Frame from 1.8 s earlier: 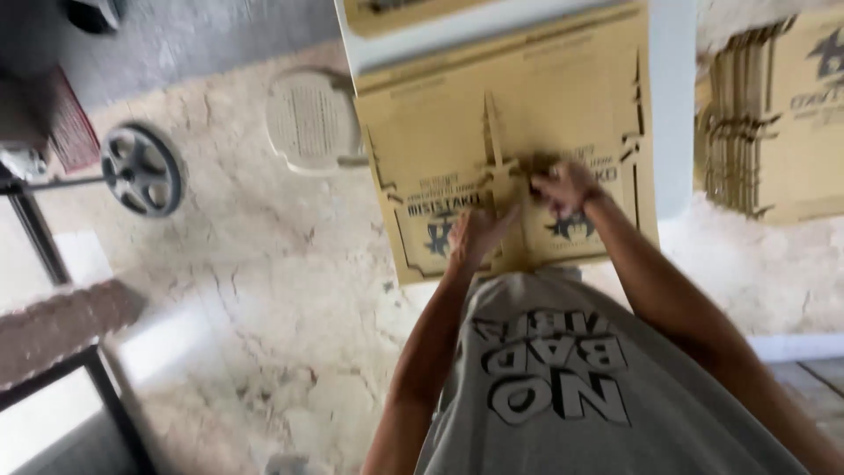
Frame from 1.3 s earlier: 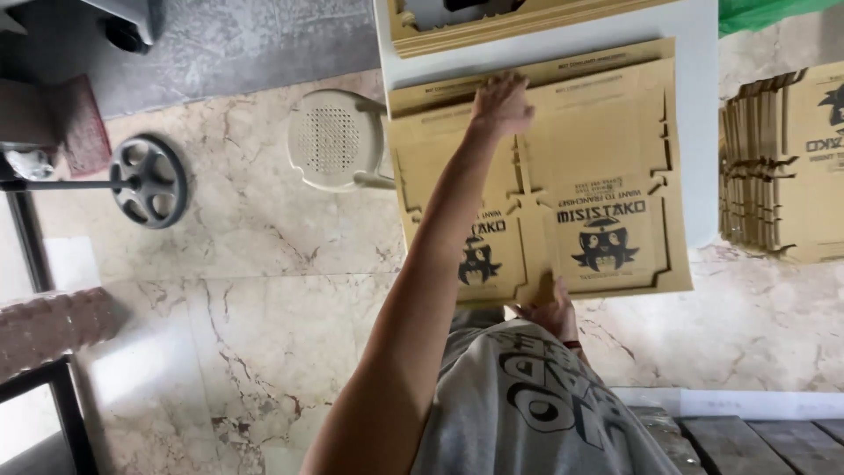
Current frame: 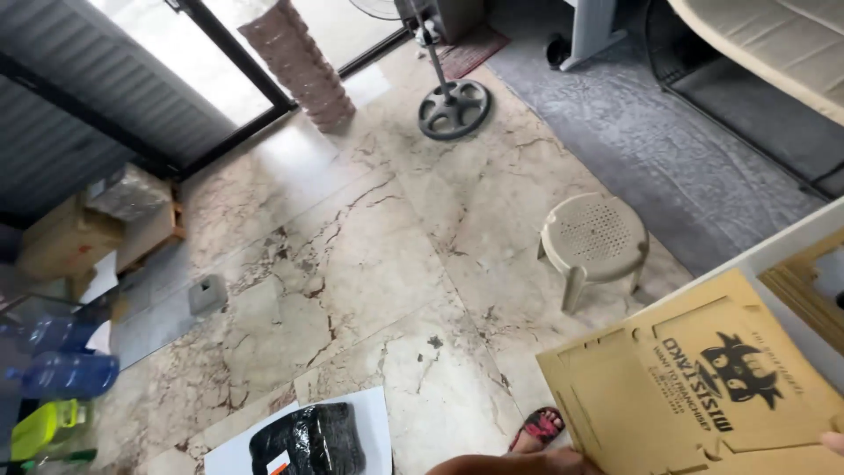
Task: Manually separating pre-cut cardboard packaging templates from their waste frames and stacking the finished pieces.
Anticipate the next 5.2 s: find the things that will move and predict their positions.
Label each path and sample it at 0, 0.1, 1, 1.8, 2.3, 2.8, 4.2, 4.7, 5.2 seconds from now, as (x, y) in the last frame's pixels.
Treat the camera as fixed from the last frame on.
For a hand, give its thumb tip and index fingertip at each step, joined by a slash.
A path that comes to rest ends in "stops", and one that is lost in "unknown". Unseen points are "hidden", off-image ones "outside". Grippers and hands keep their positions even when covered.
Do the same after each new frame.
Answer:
die-cut cardboard sheets with outer frame: (705, 402) (696, 406) (690, 432) (704, 446) (705, 442) (714, 440) (725, 445) (712, 432) (714, 436)
left hand: (596, 450)/(604, 446) (586, 437)/(597, 433) (554, 354)/(540, 331) (553, 360)/(562, 345) (541, 364)/(538, 352) (686, 456)/(665, 391) outside outside outside

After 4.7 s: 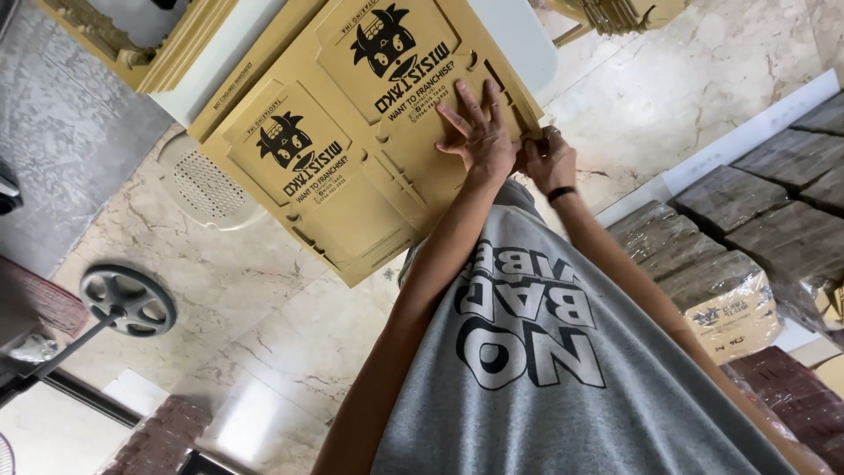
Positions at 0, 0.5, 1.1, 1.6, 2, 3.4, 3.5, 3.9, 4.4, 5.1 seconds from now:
die-cut cardboard sheets with outer frame: (369, 139) (373, 129) (378, 129) (384, 139) (384, 143) (388, 145) (388, 149) (387, 149) (391, 139) (389, 129)
left hand: (501, 148)/(485, 83) (500, 148)/(487, 86) (495, 145)/(482, 86) (434, 177)/(490, 166) (443, 177)/(490, 171) (419, 164)/(479, 152) (434, 188)/(481, 153) (435, 178)/(482, 150) (464, 191)/(471, 119) (462, 157)/(465, 126)
right hand: (531, 144)/(533, 137) (521, 152)/(538, 155) (541, 137)/(542, 145) (462, 200)/(463, 209) (461, 191)/(463, 211) (438, 202)/(435, 219) (444, 202)/(437, 211) (450, 201)/(445, 201) (446, 189)/(453, 216) (456, 196)/(453, 209)

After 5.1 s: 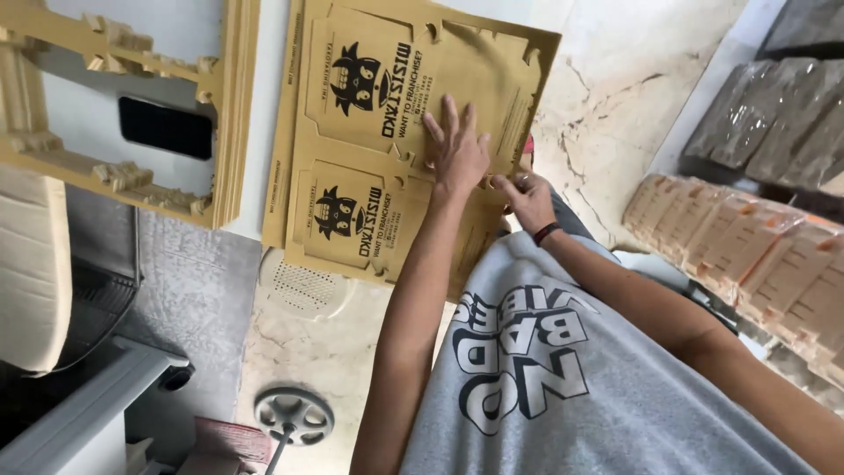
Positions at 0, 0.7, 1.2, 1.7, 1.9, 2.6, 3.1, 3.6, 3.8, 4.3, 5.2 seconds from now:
die-cut cardboard sheets with outer frame: (409, 156) (401, 155) (392, 156) (382, 173) (386, 169) (394, 154) (394, 154) (394, 154) (389, 156) (405, 172) (422, 167)
bundle of printed cardboard box templates: hidden hidden (426, 89) (463, 67) outside outside outside outside outside outside hidden
left hand: (484, 137)/(471, 108) (547, 108)/(533, 91) (502, 138)/(489, 125) (502, 131)/(494, 115) (518, 123)/(506, 105) (526, 169)/(493, 165) (587, 241)/(557, 252) (470, 302)/(470, 320) (467, 305)/(451, 305) (432, 247)/(387, 254) (469, 205)/(417, 196)
right hand: (499, 176)/(504, 190) (536, 79)/(531, 107) (501, 71)/(511, 59) (537, 30)/(541, 32) outside outside outside (526, 162)/(524, 171) (485, 189)/(485, 198) (476, 215)/(483, 216) (500, 195)/(507, 198)

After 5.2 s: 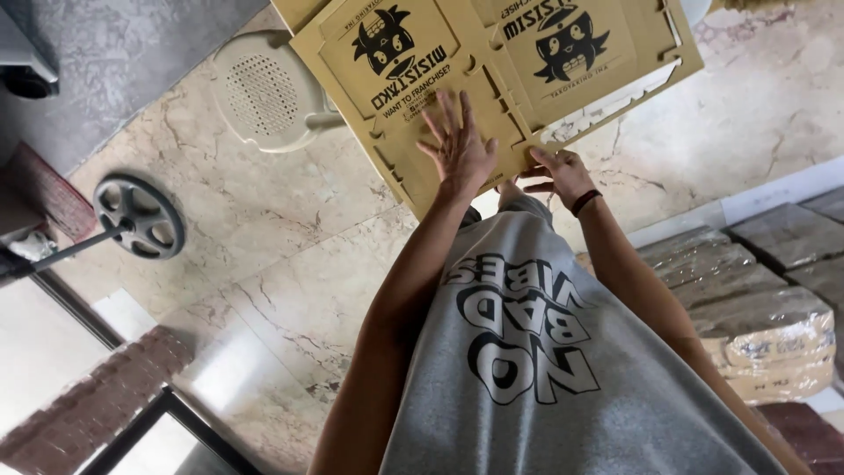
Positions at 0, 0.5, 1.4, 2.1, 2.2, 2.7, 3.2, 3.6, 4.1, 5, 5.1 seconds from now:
die-cut cardboard sheets with outer frame: (488, 66) (485, 66) (487, 70) (490, 62) (487, 64) (489, 59) (484, 62) (477, 73) (468, 89) (446, 92) (446, 96)
left hand: (493, 139)/(460, 90) (497, 159)/(477, 99) (517, 151)/(479, 89) (507, 151)/(481, 92) (507, 153)/(481, 94) (492, 157)/(481, 96) (490, 163)/(476, 103) (440, 176)/(485, 152) (428, 174)/(482, 161) (431, 196)/(477, 177) (424, 174)/(473, 171)
right hand: (529, 150)/(528, 159) (518, 144)/(538, 149) (519, 140)/(515, 154) (515, 146)/(526, 168) (506, 143)/(523, 168) (497, 144)/(514, 163) (492, 167)/(498, 193) (475, 171)/(479, 197) (479, 176)/(474, 199) (434, 201)/(435, 220) (414, 216)/(447, 186)

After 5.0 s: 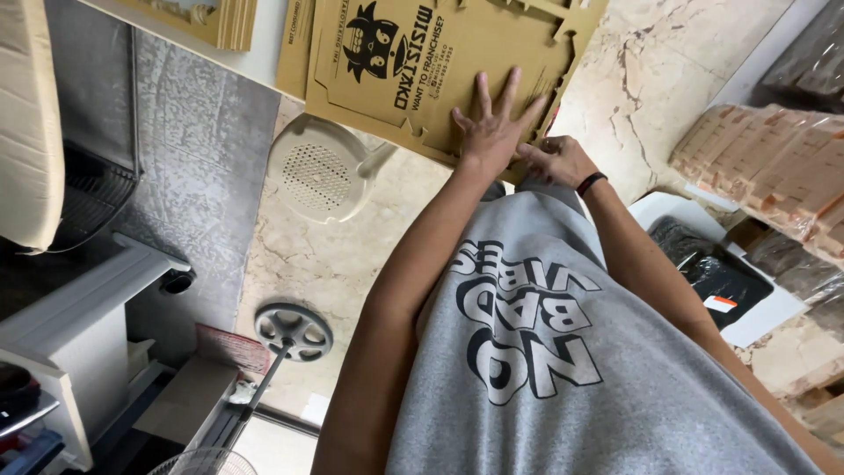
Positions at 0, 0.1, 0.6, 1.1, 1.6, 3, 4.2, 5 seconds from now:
die-cut cardboard sheets with outer frame: (462, 33) (463, 37) (464, 19) (457, 13) (456, 5) outside outside outside
left hand: (509, 147)/(545, 94) (489, 130)/(538, 91) (512, 134)/(544, 73) (498, 128)/(544, 72) (495, 128)/(543, 77) (540, 116)/(532, 95) (551, 124)/(527, 159) (521, 123)/(516, 144)
right hand: (516, 148)/(528, 167) (506, 174)/(519, 126) (526, 151)/(527, 166) (530, 139)/(517, 159) (525, 141)/(530, 157) (529, 148)/(519, 180) outside outside

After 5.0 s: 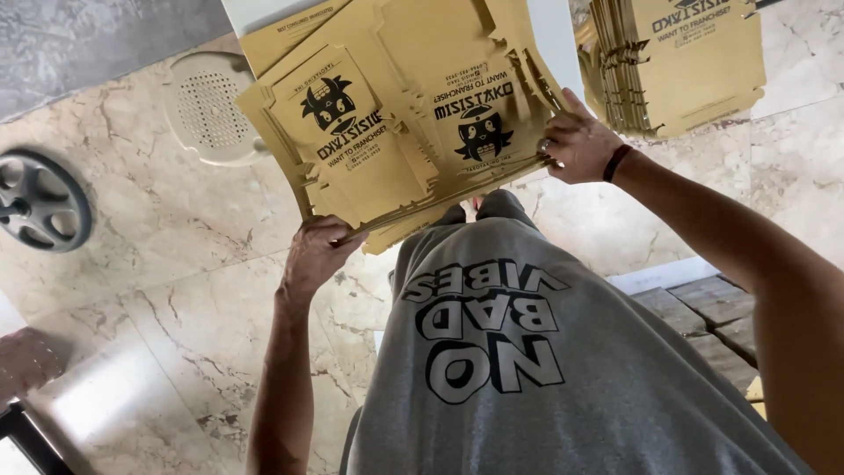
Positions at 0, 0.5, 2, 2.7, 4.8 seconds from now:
die-cut cardboard sheets with outer frame: (402, 119) (413, 114) (402, 101) (404, 98) outside
left hand: (365, 238)/(352, 246) (341, 232)/(321, 249) (351, 236)/(344, 245) (340, 228)/(333, 240) (83, 45)/(78, 72)
right hand: (547, 166)/(544, 151) (553, 153)/(547, 126) (561, 127)/(555, 115) (568, 131)/(577, 114) outside

